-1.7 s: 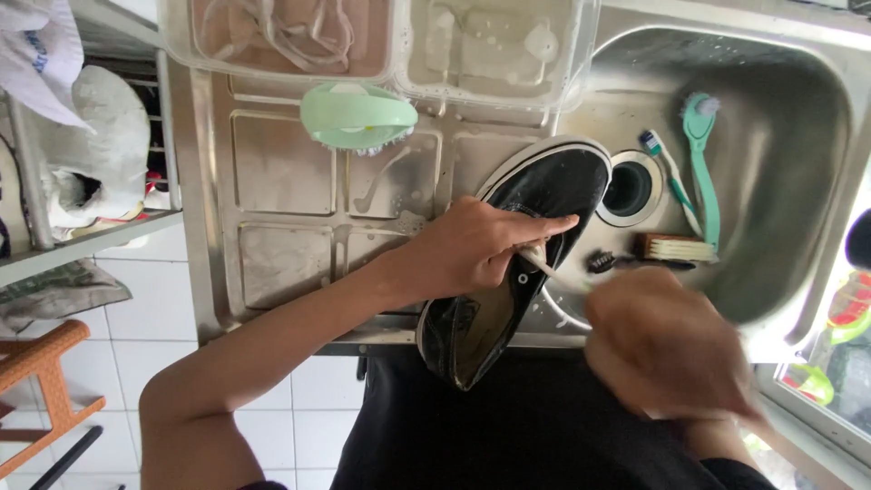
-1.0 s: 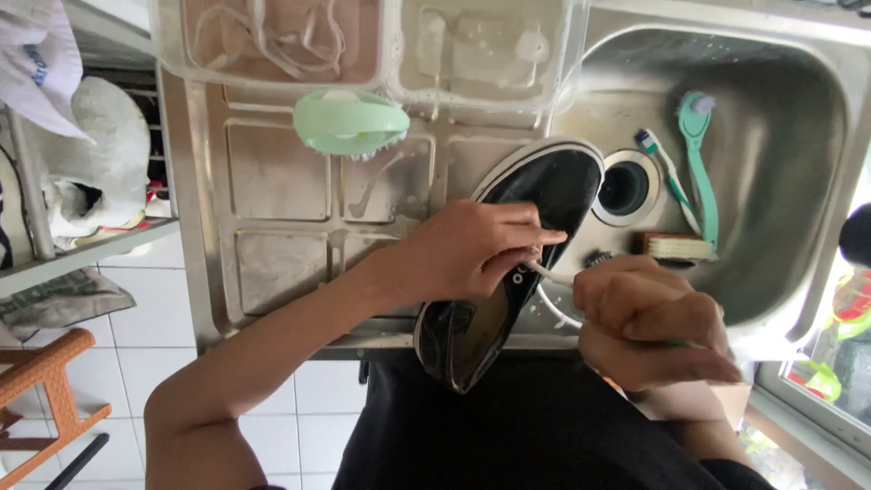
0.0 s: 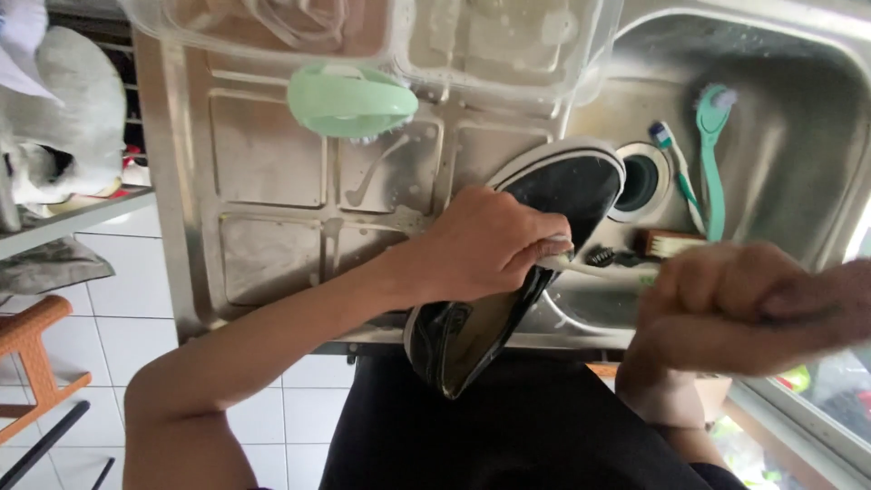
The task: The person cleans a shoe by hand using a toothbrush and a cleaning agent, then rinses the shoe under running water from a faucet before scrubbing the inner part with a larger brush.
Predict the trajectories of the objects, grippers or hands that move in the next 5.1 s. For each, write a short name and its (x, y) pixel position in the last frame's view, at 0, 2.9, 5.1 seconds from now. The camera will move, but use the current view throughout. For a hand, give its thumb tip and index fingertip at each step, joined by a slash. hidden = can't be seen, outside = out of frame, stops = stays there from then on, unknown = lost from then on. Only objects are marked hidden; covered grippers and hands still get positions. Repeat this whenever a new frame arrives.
black canvas sneaker: (506, 269) (514, 276) (492, 289)
white and lime green toothbrush: (646, 283) (620, 311) (604, 314)
left hand: (547, 243)/(538, 256) (536, 248)/(549, 266) (536, 245)/(548, 273)
right hand: (715, 359)/(740, 328) (617, 349)/(666, 386) (615, 327)/(601, 317)

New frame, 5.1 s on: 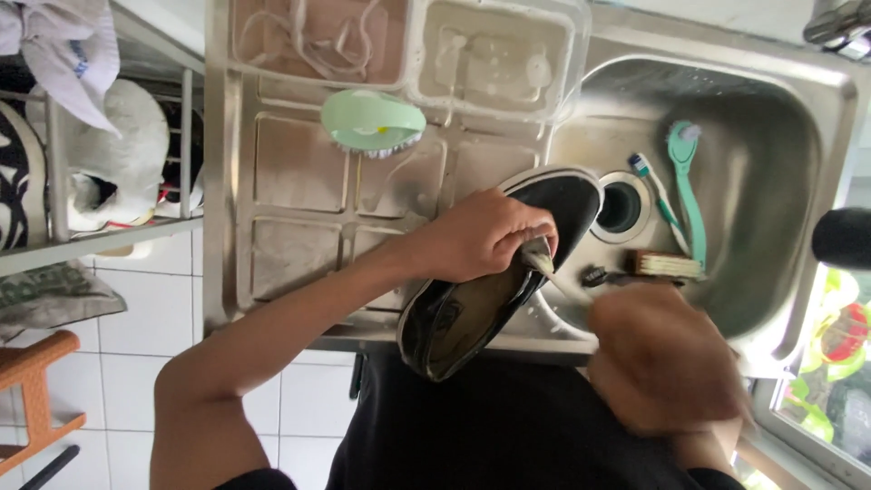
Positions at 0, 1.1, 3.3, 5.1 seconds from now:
white and lime green toothbrush: (604, 313) (589, 318) (594, 265) (623, 284)
left hand: (537, 231)/(549, 258) (547, 258)/(555, 263) (534, 244)/(539, 258) (542, 306)/(559, 270)
right hand: (616, 325)/(602, 316) (638, 390)/(608, 368) (646, 307)/(626, 277) (763, 320)/(755, 302)

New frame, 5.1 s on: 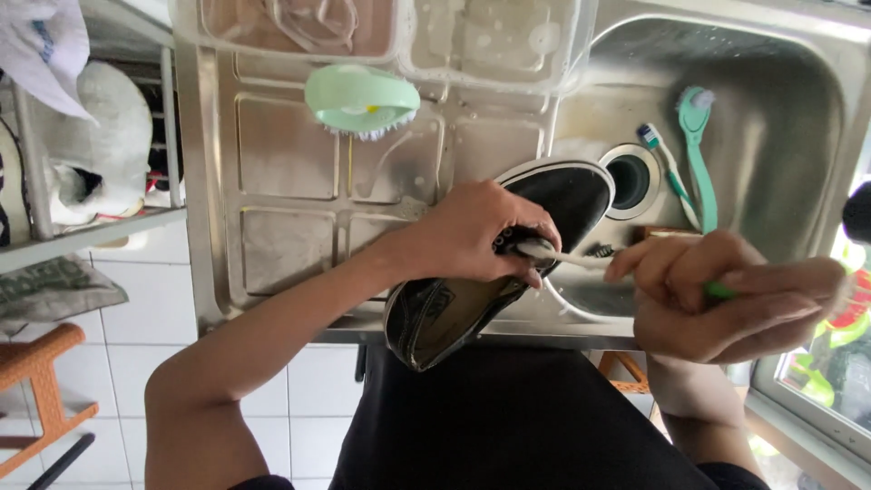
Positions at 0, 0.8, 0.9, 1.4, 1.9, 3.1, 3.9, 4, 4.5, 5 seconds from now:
black canvas sneaker: (495, 264) (530, 293) (541, 300) (536, 281) (554, 294) (523, 277) (535, 280) (531, 277) (539, 276) (524, 275)
white and lime green toothbrush: (629, 269) (670, 270) (690, 252) (552, 224) (574, 264) (658, 163) (659, 209) (649, 196) (663, 215) (621, 260)
left hand: (540, 291)/(558, 252) (565, 242)/(580, 251) (576, 252)/(581, 266) (574, 267)/(596, 200) (533, 275)/(631, 229) (558, 200)/(563, 221) (576, 212)/(598, 213) (577, 210)/(604, 211) (583, 264)/(604, 208) (552, 266)/(588, 197)
right hand: (783, 307)/(775, 289) (690, 298)/(671, 279) (699, 286)/(679, 287) (564, 248)/(567, 258) (591, 256)/(589, 254) (588, 215)/(596, 188) (572, 242)/(594, 220) (572, 243)/(589, 219) (645, 257)/(655, 231) (660, 277)/(639, 250)

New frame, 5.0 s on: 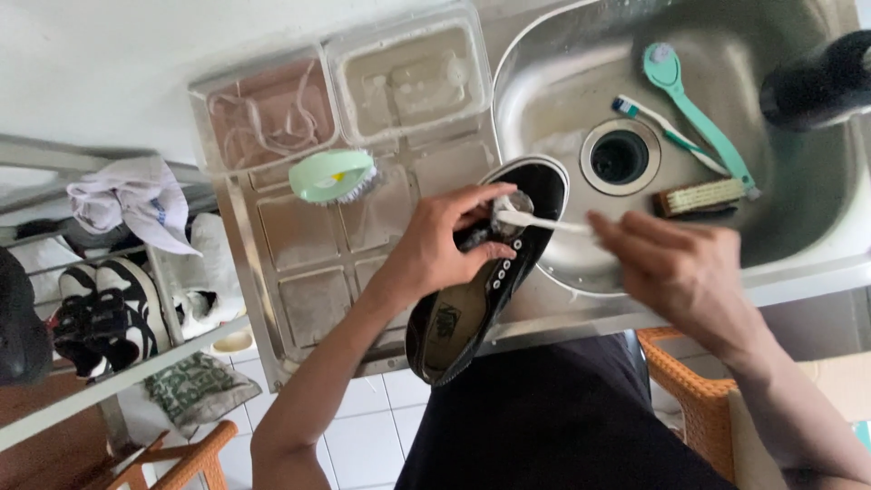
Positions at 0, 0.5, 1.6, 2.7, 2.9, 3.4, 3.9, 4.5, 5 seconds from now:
white and lime green toothbrush: (578, 229) (573, 220) (549, 158) (558, 159) (560, 152) (570, 144) (568, 139) (557, 155) (580, 144)
left hand: (513, 254)/(514, 184) (507, 258)/(514, 188) (489, 243)/(519, 194) (509, 249)/(518, 193) (501, 242)/(519, 196) (495, 236)/(512, 198) (493, 238)/(511, 205) (494, 240)/(513, 211) (482, 209)/(514, 204)
right hand: (626, 233)/(588, 214) (598, 220)/(585, 205) (534, 189)/(544, 172) (542, 171)/(560, 157) (541, 172)/(555, 154) (537, 167)/(564, 153) (538, 157)/(563, 136) (530, 170)/(553, 149) (555, 155)/(583, 131)

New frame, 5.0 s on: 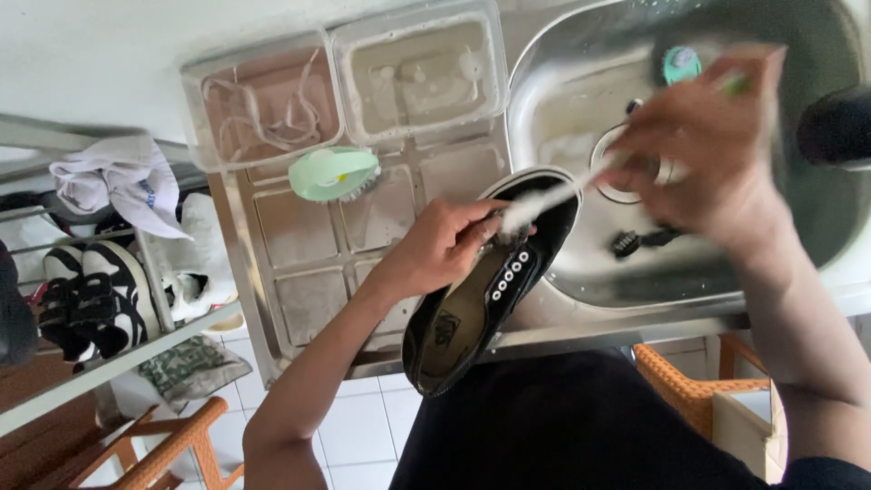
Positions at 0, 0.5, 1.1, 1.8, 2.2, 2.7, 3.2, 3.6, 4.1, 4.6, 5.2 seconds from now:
white and lime green toothbrush: (606, 170) (594, 172) (616, 150) (586, 172) (583, 177) (593, 189) (587, 188) (611, 172) (605, 165) (627, 181) (633, 201)
left hand: (494, 225)/(528, 221) (494, 228)/(491, 251) (487, 229)/(476, 255) (485, 228)/(469, 253) (481, 228)/(469, 252) (492, 228)/(490, 253) (485, 230)/(489, 252) (483, 231)/(474, 254) (505, 238)/(522, 216) (522, 266)/(538, 220) (495, 250)/(515, 238)
right hand: (579, 181)/(609, 156) (570, 179)/(577, 178) (581, 144)/(589, 158) (563, 168)/(563, 175) (572, 144)/(569, 173) (556, 198)/(572, 202) (553, 205)/(569, 190) (557, 186)/(575, 176) (582, 162)/(582, 135) (564, 214)/(601, 175) (583, 239)/(606, 176)

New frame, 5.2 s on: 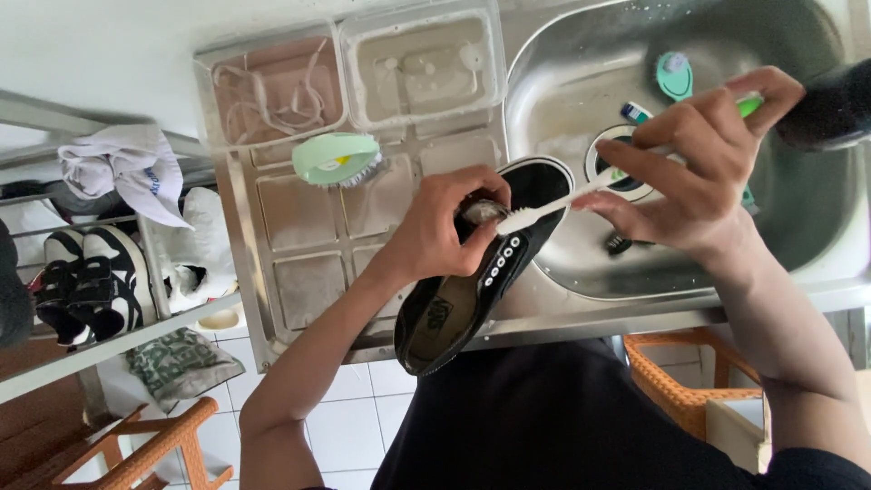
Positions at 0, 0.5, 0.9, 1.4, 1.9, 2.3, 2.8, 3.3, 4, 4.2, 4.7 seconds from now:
white and lime green toothbrush: (622, 174) (607, 221) (597, 219) (579, 204) (647, 183) (592, 206) (575, 216) (588, 212) (589, 177) (589, 182) (580, 194)
left hand: (490, 226)/(509, 212) (505, 228)/(496, 220) (496, 248)/(515, 217) (506, 220)/(530, 221) (502, 208)/(522, 198) (492, 279)/(480, 254) (485, 261)/(482, 261) (478, 257)/(478, 257) stops
right hand: (574, 210)/(598, 152) (571, 243)/(615, 184) (554, 246)/(595, 193) (525, 221)/(560, 198) (606, 202)/(646, 168) (562, 213)/(600, 195) (552, 228)/(582, 209) (578, 207)/(596, 198) (567, 184)/(583, 181) (564, 193)/(579, 190) (553, 196)/(580, 179)

